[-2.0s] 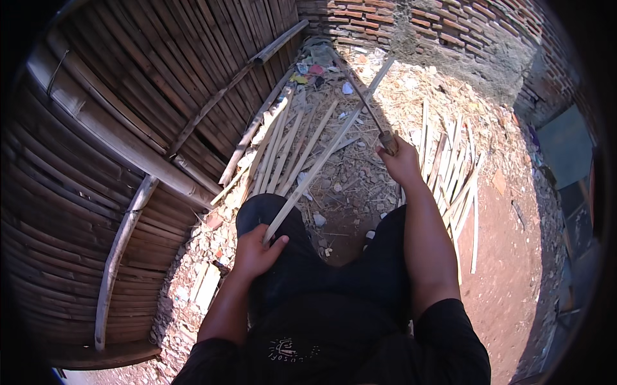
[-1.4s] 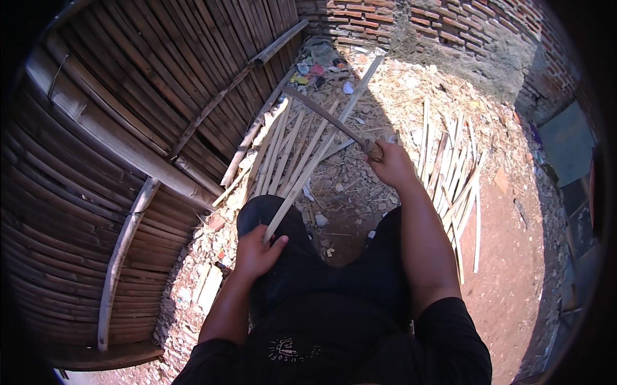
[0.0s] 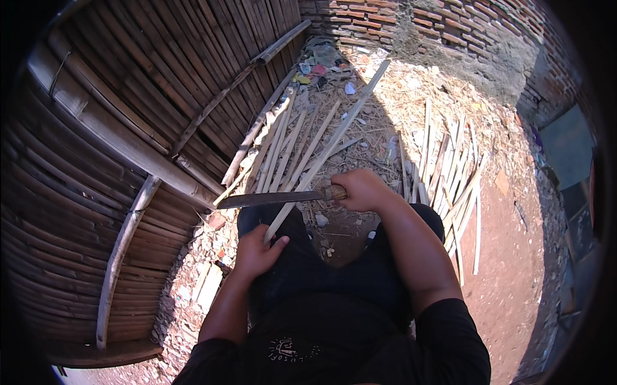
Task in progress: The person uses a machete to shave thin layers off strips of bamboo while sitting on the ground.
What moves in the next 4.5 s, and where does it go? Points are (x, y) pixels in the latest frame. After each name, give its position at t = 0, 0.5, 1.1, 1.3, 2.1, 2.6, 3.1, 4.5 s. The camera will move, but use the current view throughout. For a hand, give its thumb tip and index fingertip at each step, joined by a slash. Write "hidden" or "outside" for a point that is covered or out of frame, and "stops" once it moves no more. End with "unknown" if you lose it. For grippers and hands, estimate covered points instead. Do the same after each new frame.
machete with wooden handle: (287, 197) (343, 127) (353, 119) (352, 122) (349, 127) (317, 153) (298, 173) (366, 115)
right hand: (335, 199)/(338, 186) (360, 163)/(370, 155) (369, 156)/(377, 146) (368, 158)/(376, 150) (368, 161)/(377, 153) (358, 176)/(361, 163) (346, 190)/(349, 179) (376, 153)/(383, 145)

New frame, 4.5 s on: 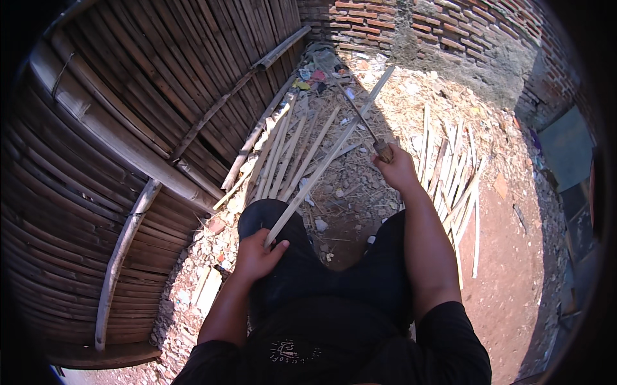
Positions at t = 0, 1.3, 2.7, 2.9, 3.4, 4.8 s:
machete with wooden handle: (363, 121) (289, 201) (329, 139) (288, 200) (313, 158) (371, 120)
left hand: (286, 244)/(271, 245) (284, 244)/(268, 244) (285, 245)/(269, 245) (282, 245)/(266, 245) (281, 253)/(264, 256) (281, 253)/(265, 255)
right hand: (373, 159)/(380, 151) (344, 197)/(344, 187) (360, 173)/(366, 162) (343, 199)/(342, 185) (357, 182)/(361, 172) (378, 156)/(385, 151)

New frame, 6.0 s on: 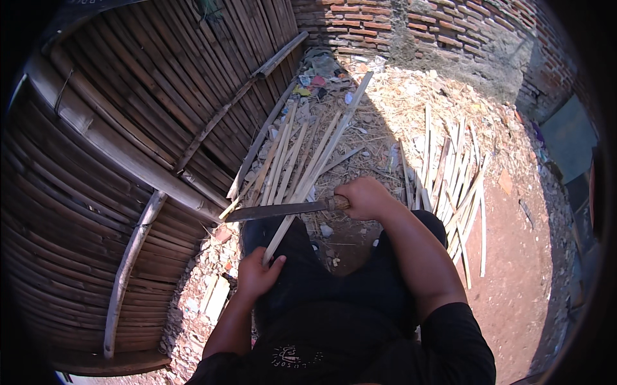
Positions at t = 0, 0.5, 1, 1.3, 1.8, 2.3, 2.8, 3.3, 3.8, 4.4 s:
machete with wooden handle: (290, 209) (356, 126) (298, 196) (349, 135) (315, 164) (297, 193) (372, 124) (293, 212) (314, 171) (305, 173)
long pale bamboo strip: (319, 166) (329, 172) (324, 169) (330, 173) (322, 168) (318, 167) (332, 172) (324, 172) (326, 170) (328, 169)
right hand: (344, 207)/(344, 199) (374, 166)/(381, 158) (349, 200)/(348, 188) (371, 170)/(376, 162) (358, 187)/(363, 178) (347, 201)/(346, 189) (378, 160)/(386, 155) (346, 210)/(342, 197) (358, 189)/(358, 179) (359, 192)/(360, 181)

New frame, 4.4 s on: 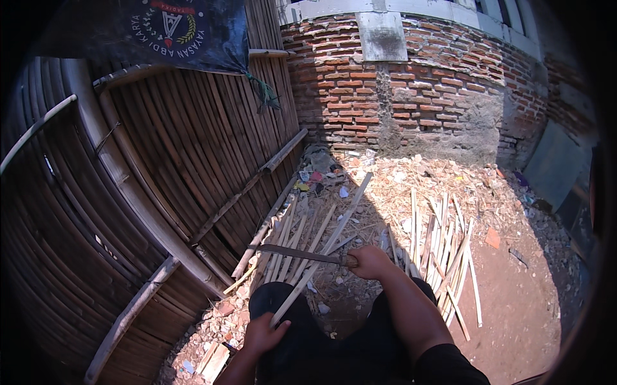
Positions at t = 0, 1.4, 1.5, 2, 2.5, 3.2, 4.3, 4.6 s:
machete with wooden handle: (306, 255) (331, 237) (332, 234) (319, 242) (303, 265) (312, 251) (301, 275) (322, 241)
right hand: (351, 269)/(351, 260) (364, 258)/(364, 250) (363, 257)/(364, 250) (354, 263)/(353, 252) (344, 273)/(345, 263) (348, 268)/(348, 257) (344, 281)/(342, 271) (353, 263)/(355, 254)

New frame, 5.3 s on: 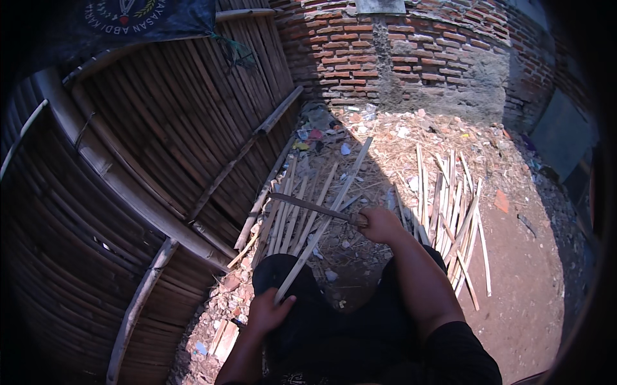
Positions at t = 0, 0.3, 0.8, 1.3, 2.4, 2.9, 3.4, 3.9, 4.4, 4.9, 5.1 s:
machete with wooden handle: (322, 210) (326, 202) (348, 188) (302, 248) (343, 186) (315, 218) (297, 253) (333, 197) (328, 201) (300, 246) (303, 247)
right hand: (360, 231)/(359, 218) (359, 228)/(361, 220) (366, 215)/(372, 207) (348, 248)/(345, 236) (368, 216)/(374, 208) (355, 234)/(356, 224) (346, 251)/(343, 240) (363, 225)/(368, 214) (363, 226)/(364, 215) (347, 251)/(344, 241) (350, 248)/(347, 237)

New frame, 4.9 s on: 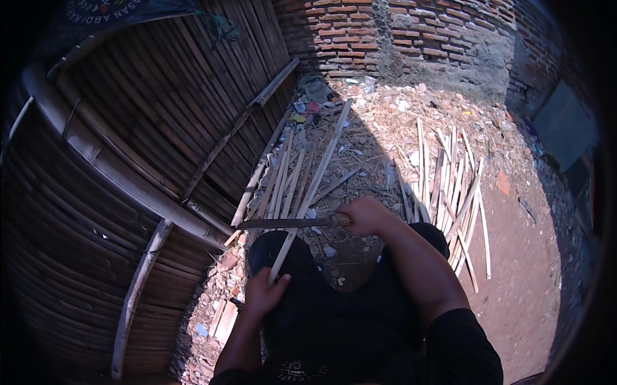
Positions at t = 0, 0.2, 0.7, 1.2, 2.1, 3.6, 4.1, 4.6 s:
machete with wooden handle: (297, 222) (299, 223) (306, 207) (340, 163) (313, 194) (312, 186) (348, 151) (304, 215)
long pale bamboo strip: (311, 191) (316, 193) (317, 193) (323, 193) (316, 191) (317, 189) (328, 192) (320, 191)
right hand: (346, 227)/(343, 216) (349, 224)/(346, 213) (349, 222)/(350, 210) (366, 196)/(370, 186) (357, 211)/(358, 202) (354, 208)/(357, 199) (371, 185)/(377, 177) (350, 222)/(349, 210)

